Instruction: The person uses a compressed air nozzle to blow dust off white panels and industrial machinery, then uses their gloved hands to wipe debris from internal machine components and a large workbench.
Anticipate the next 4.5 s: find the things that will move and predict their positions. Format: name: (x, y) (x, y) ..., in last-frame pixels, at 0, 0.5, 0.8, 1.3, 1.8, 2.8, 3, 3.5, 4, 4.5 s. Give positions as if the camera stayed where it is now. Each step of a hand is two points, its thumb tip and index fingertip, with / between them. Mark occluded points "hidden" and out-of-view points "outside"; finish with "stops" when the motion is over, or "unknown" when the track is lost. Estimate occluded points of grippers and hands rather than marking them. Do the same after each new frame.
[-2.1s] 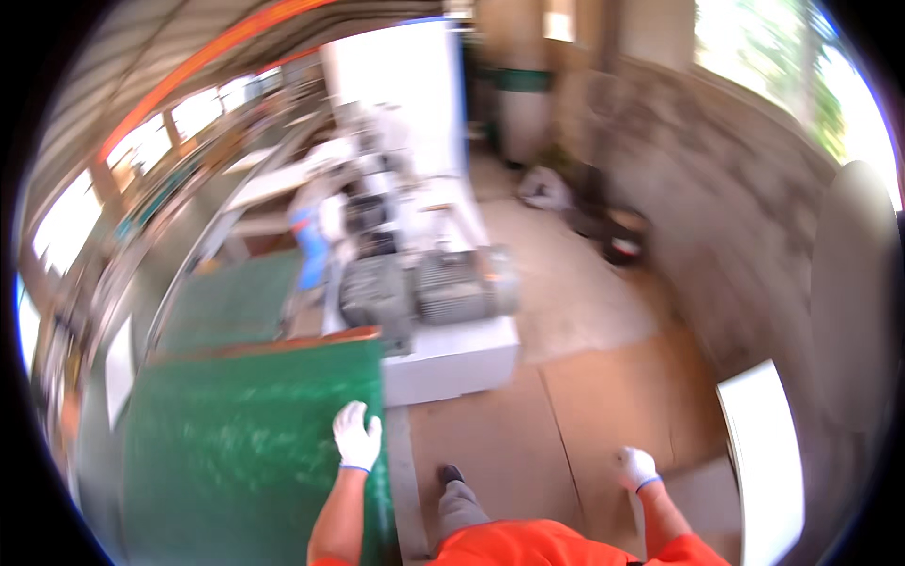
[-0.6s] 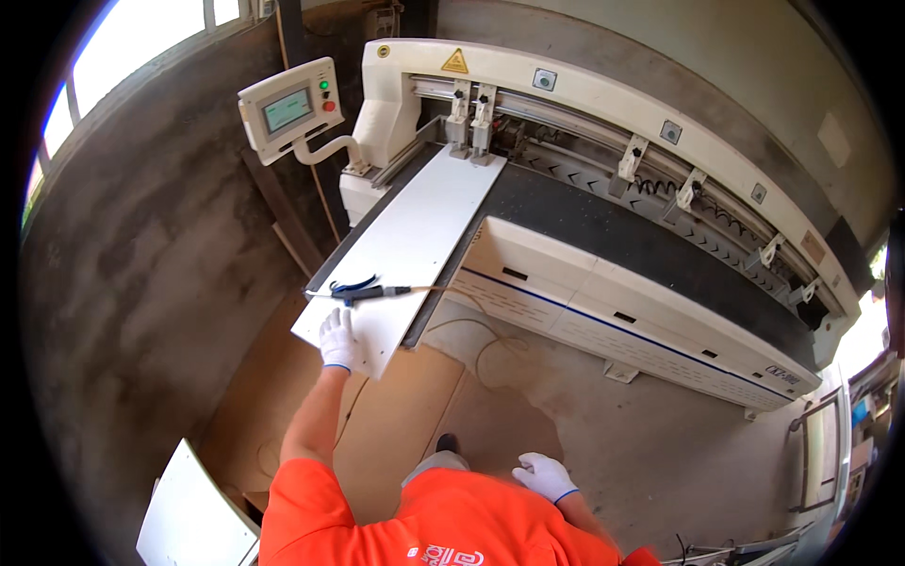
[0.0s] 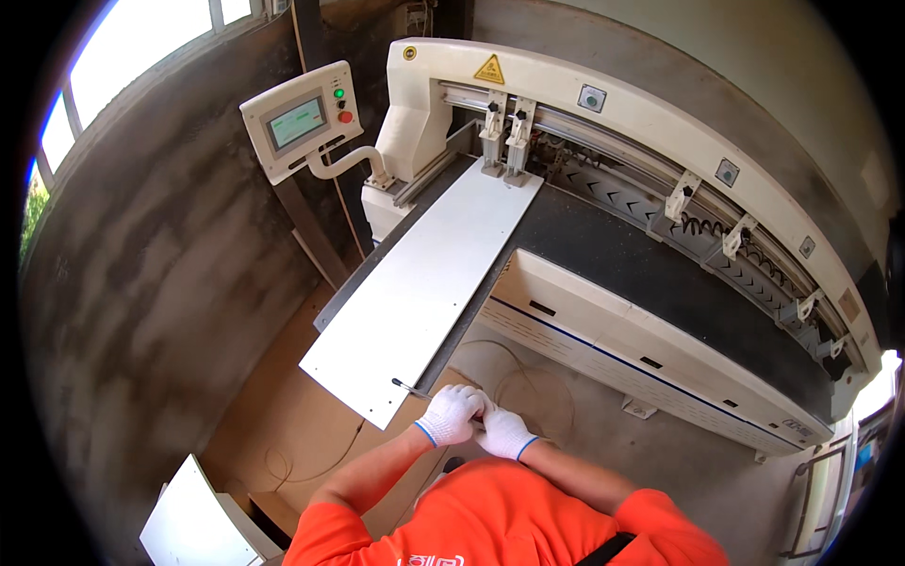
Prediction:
blue and black air blow gun: (441, 402) (569, 403) (552, 443) (587, 523) (653, 505) (688, 315) (694, 293) (689, 291) (722, 237) (663, 306)
long narrow white panel: (428, 276) (433, 285) (436, 293) (511, 361) (577, 365) (590, 256) (593, 243) (605, 230) (616, 224) (641, 232)
left hand: (470, 419)/(476, 413) (329, 348)/(313, 340) (343, 364)/(334, 375) (475, 484)/(470, 496) (586, 446)/(587, 450) (571, 298)/(555, 264) (584, 283)/(566, 252) (590, 273)/(574, 244) (585, 274)/(571, 245) (545, 405)/(530, 406)
right hand: (473, 432)/(479, 402) (558, 421)/(570, 427) (554, 461)/(567, 454) (574, 531)/(570, 537) (650, 509)/(630, 515) (679, 334)/(681, 343) (684, 312)/(685, 323) (680, 311)/(684, 319) (709, 249)/(713, 258) (671, 312)/(671, 312)

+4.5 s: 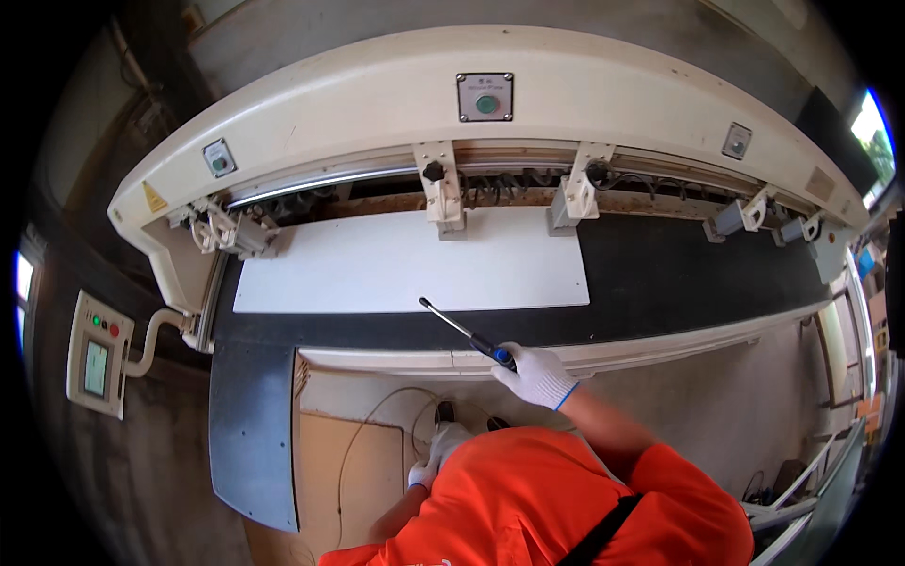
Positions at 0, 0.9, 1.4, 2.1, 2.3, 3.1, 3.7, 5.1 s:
blue and black air blow gun: (491, 351) (508, 515) (553, 535) hidden hidden outside outside outside
left hand: (436, 460)/(426, 460) (511, 562)/(515, 553) (609, 545)/(611, 539) (646, 512)/(647, 501) (658, 544)/(658, 540) outside outside outside
right hand: (497, 367)/(506, 354) (520, 506)/(512, 496) (556, 524)/(542, 521) (534, 546)/(521, 540) (529, 558)/(517, 552) outside outside outside

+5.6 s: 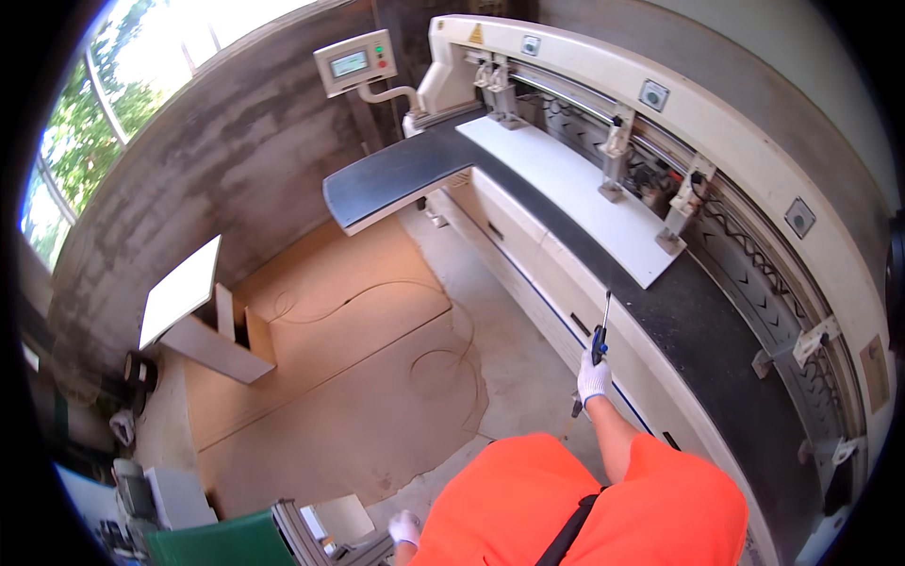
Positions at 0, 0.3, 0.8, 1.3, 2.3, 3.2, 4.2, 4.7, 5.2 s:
blue and black air blow gun: (598, 344) (646, 406) (547, 332) (546, 318) (556, 288) (536, 290) (519, 254) (522, 271) (550, 252)
long narrow white panel: (573, 187) (573, 187) (573, 187) (573, 187) (573, 187) (573, 187) (573, 187) (555, 187) (519, 225)
left hand: (411, 508)/(411, 510) (363, 438)/(365, 442) (359, 426)/(361, 431) (366, 376)/(366, 381) (469, 230)/(469, 233) (480, 136)/(477, 136) (475, 138)/(476, 136) (470, 139)/(471, 139) (391, 191)/(390, 188)
right hand: (590, 351)/(590, 364) (632, 403)/(622, 414) (531, 341)/(541, 356) (533, 321)/(536, 341) (544, 289)/(554, 303) (526, 285)/(524, 297) (505, 252)/(513, 264) (509, 266)/(515, 282) (540, 256)/(531, 265)

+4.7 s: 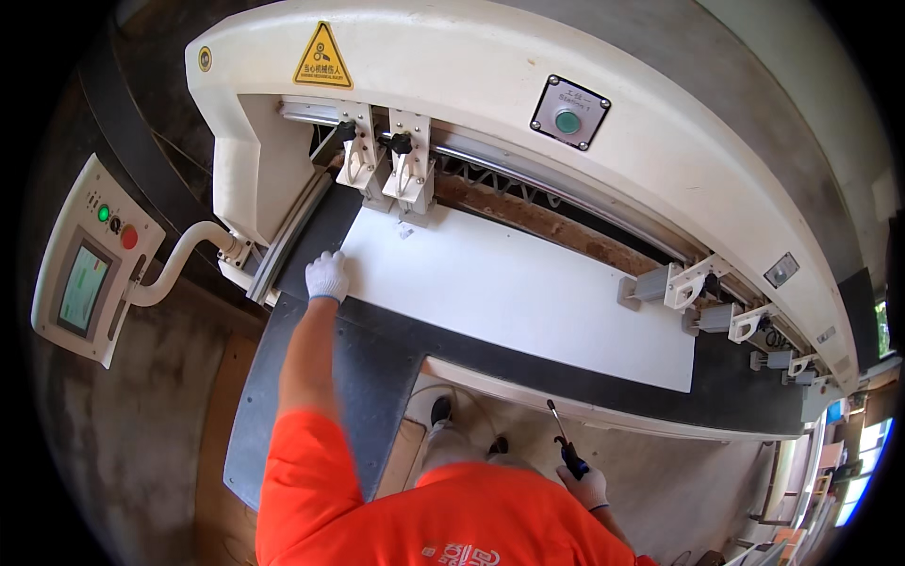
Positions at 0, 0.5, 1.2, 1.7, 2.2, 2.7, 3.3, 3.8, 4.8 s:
blue and black air blow gun: (573, 460) (587, 422) (466, 400) (415, 344) (392, 331) (530, 246) (535, 364) (545, 401) (603, 536)
long narrow white panel: (516, 294) (504, 381) (393, 419) (357, 403) (336, 392) (337, 403) (338, 431) stops
left hand: (341, 267)/(339, 262) (316, 454)/(311, 452) outside (318, 556)/(324, 552) (288, 536)/(294, 534) (286, 534)/(296, 530) (284, 532)/(290, 530) (326, 524)/(301, 533) (608, 539)/(606, 537)
right hand: (562, 469)/(568, 471) (583, 435)/(572, 444) (465, 426)/(481, 397) (421, 371)/(424, 341) (404, 361)/(406, 333) (505, 268)/(525, 262) (528, 382)/(547, 374) (548, 420)/(556, 416) (618, 527)/(605, 520)

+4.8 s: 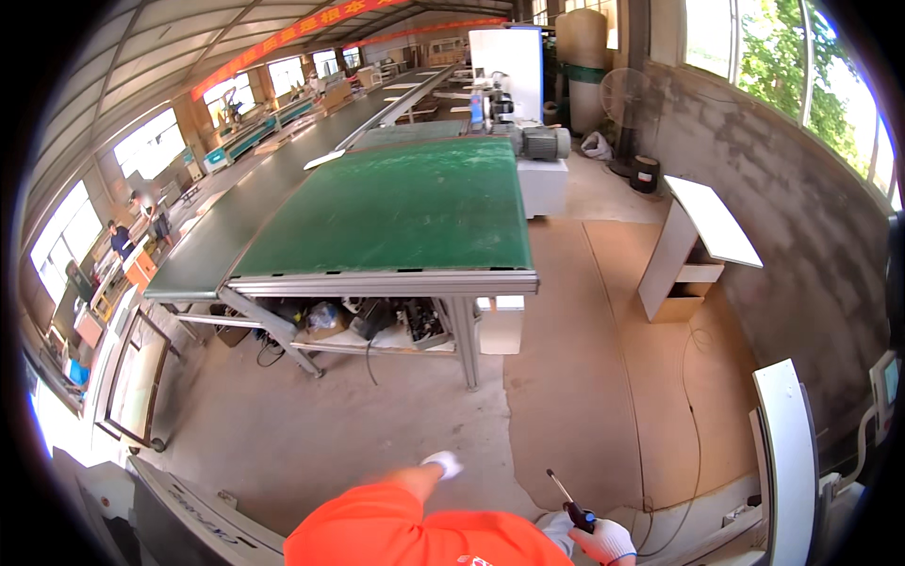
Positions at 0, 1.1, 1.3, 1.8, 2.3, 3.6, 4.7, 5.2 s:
blue and black air blow gun: (578, 516) (445, 545) (386, 535) (381, 542) (426, 511) outside (719, 504) outside
long narrow white panel: (792, 460) (792, 460) (792, 460) (792, 460) (792, 460) (792, 460) (737, 440) (694, 521)
left hand: (455, 473)/(450, 472) (379, 520)/(377, 521) (324, 527)/(322, 528) (345, 541)/(347, 545) (338, 534)/(338, 538) (607, 405)/(600, 409) (640, 328)/(632, 328) (730, 363)/(723, 360)
right hand: (573, 534)/(580, 534) (433, 564)/(456, 559) (386, 553)/(408, 549) (380, 557)/(402, 555) (416, 524)/(434, 518) outside (724, 490)/(719, 484) outside/(614, 565)

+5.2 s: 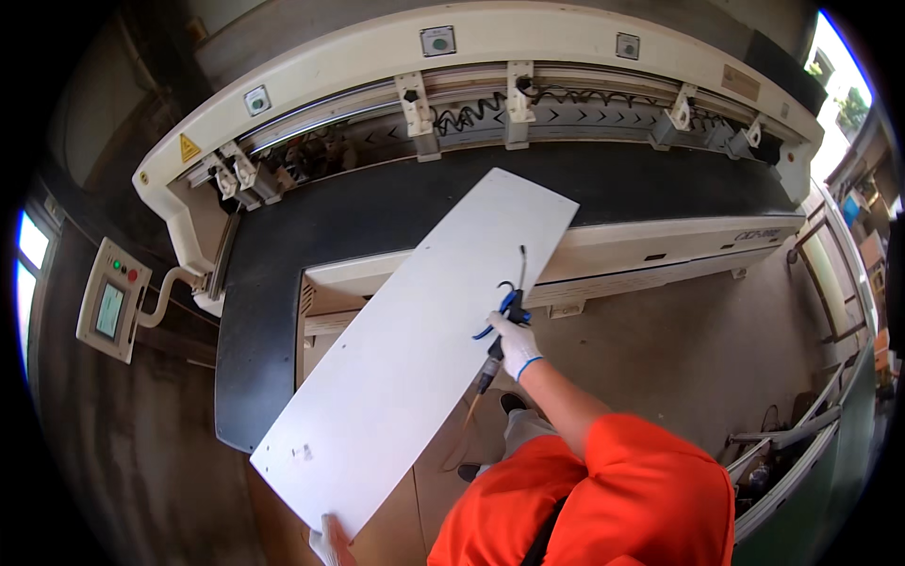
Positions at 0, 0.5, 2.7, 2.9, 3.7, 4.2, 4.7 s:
blue and black air blow gun: (511, 308) (588, 242) (293, 291) (317, 297) (315, 278) (318, 154) (302, 146)
long narrow white panel: (417, 347) (589, 212) (572, 196) stops
wide white grooved panel: hidden hidden (287, 412) (298, 349) (282, 294) stops
left hand: (330, 512)/(337, 518) (468, 268)/(468, 278) (324, 474)/(326, 466) (327, 441)/(331, 444) (313, 397)/(280, 377) stops
right hand: (494, 314)/(496, 319) (580, 239)/(573, 245) (297, 309)/(309, 304) (322, 312)/(333, 305) (318, 293)/(326, 269) (310, 168)/(328, 162) (293, 158)/(315, 152)

